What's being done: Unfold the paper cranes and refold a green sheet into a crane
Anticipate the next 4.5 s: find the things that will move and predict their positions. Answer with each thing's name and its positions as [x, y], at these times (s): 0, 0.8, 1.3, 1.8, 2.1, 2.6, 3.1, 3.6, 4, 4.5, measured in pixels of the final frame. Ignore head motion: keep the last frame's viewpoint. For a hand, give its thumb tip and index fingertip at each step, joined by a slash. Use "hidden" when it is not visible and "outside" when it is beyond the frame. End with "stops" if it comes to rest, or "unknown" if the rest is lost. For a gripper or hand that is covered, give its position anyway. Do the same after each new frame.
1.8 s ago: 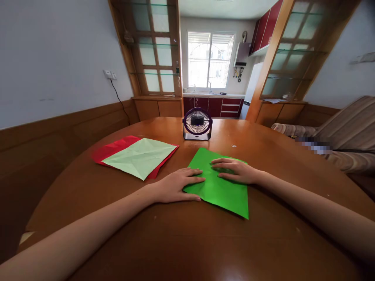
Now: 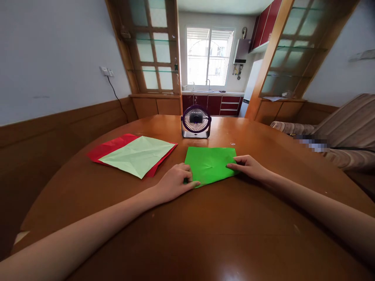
left hand: [200, 183]/[187, 188] [199, 182]/[187, 185] [204, 187]/[216, 182] [217, 207]/[220, 179] [216, 207]/[219, 179] [216, 207]/[219, 180] [217, 207]/[219, 180] [225, 206]/[223, 179] [205, 204]/[210, 184] [194, 192]/[196, 192]
right hand: [227, 166]/[235, 172] [225, 169]/[239, 171] [223, 168]/[237, 171] [223, 166]/[234, 170] [222, 166]/[233, 169] [222, 165]/[233, 170] [225, 166]/[226, 160] [225, 166]/[225, 162] [226, 167]/[224, 168] [225, 167]/[223, 169]

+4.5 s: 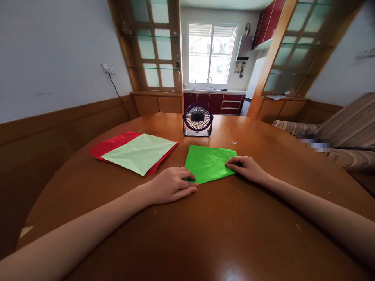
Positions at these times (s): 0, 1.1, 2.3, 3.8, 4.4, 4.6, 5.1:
left hand: [195, 190]/[198, 190] [195, 187]/[189, 183] [187, 190]/[191, 184] [206, 215]/[213, 182] unknown

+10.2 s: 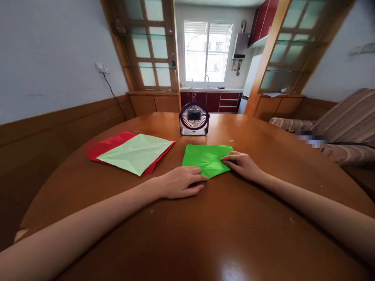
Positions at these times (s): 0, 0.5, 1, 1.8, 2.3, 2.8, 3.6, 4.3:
bright green paper sheet: [206, 160] [206, 159] [205, 161] [204, 162] [205, 162] [205, 166] [202, 178] [209, 185]
left hand: [203, 188]/[209, 183] [213, 185]/[219, 178] [200, 184]/[200, 187] [173, 192]/[174, 195] [194, 173]/[200, 163] [198, 188]/[194, 167] [193, 183]/[196, 169] [195, 186]/[197, 182]
right hand: [224, 162]/[220, 162] [224, 161]/[220, 161] [225, 161]/[220, 162] [224, 162]/[219, 162] [227, 159]/[224, 142] [233, 152]/[222, 162] [217, 177]/[203, 164] [212, 165]/[207, 156]

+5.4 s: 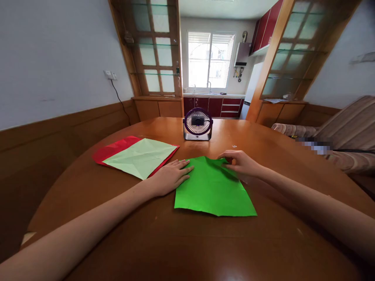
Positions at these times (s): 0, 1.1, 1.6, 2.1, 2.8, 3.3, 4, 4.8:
bright green paper sheet: [211, 185] [210, 195] stops
left hand: [190, 177]/[193, 168] [207, 189]/[212, 167] [207, 190]/[211, 172] unknown
right hand: [223, 165]/[217, 163] [229, 191]/[214, 181] [230, 198]/[215, 185] [232, 202]/[215, 191] [234, 199]/[216, 193] stops

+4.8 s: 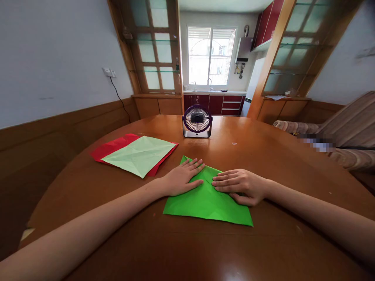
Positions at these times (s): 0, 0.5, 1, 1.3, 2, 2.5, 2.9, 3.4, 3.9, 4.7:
right hand: [233, 197]/[213, 192] [233, 193]/[215, 190] [234, 194]/[215, 191] [234, 195]/[215, 191] [234, 195]/[215, 192] [234, 197]/[215, 192] [234, 197]/[215, 193] [233, 188]/[218, 186] [220, 188]/[207, 177] [219, 182]/[210, 178]

